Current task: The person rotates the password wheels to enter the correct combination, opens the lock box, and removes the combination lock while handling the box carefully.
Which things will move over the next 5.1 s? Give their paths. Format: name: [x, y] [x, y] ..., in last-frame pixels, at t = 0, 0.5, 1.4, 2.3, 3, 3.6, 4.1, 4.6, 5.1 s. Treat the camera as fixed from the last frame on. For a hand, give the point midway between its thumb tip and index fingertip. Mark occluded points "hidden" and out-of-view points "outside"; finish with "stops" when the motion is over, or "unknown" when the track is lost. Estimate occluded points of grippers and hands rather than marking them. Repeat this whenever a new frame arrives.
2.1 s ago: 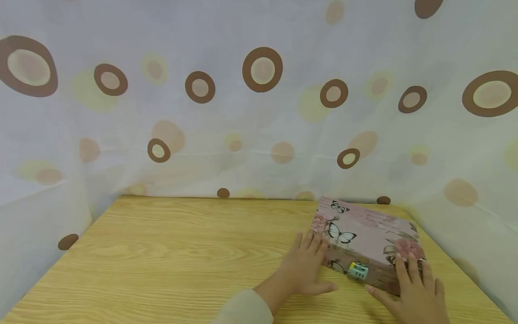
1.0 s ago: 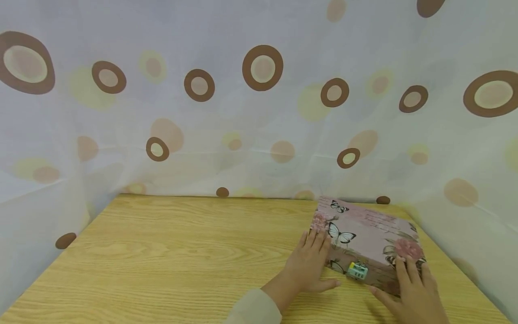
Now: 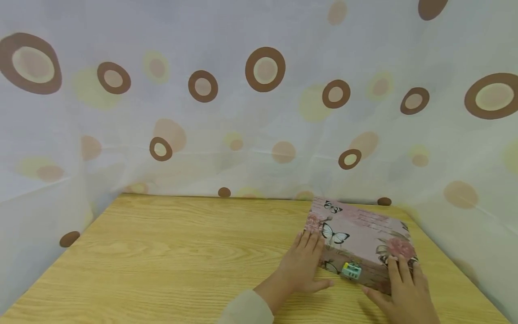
pink butterfly tin box: [360, 241] [352, 240] [340, 238] [327, 237] [315, 236] [305, 235] [298, 235] [289, 234] [281, 235]
light blue combination padlock: [351, 271] [344, 269] [333, 267] [321, 265] [311, 264] [301, 264] [296, 264] [288, 265] [280, 266]
right hand: [378, 267] [371, 265] [360, 263] [347, 260] [336, 258] [327, 257] [320, 256] [313, 257] [306, 258]

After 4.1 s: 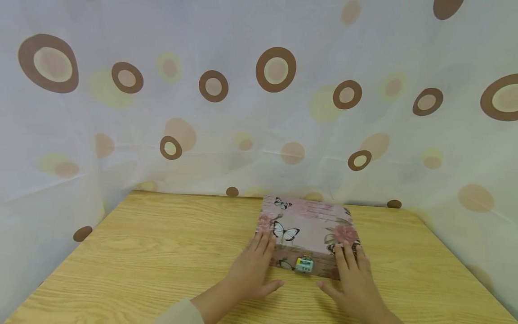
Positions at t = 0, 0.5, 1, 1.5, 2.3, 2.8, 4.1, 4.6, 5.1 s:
pink butterfly tin box: [307, 236] [298, 235] [290, 236] [284, 236] hidden hidden [280, 236] stops
light blue combination padlock: [304, 265] [296, 266] [289, 267] [283, 268] hidden hidden [278, 270] stops
right hand: [329, 258] [322, 258] [315, 259] [309, 261] unknown

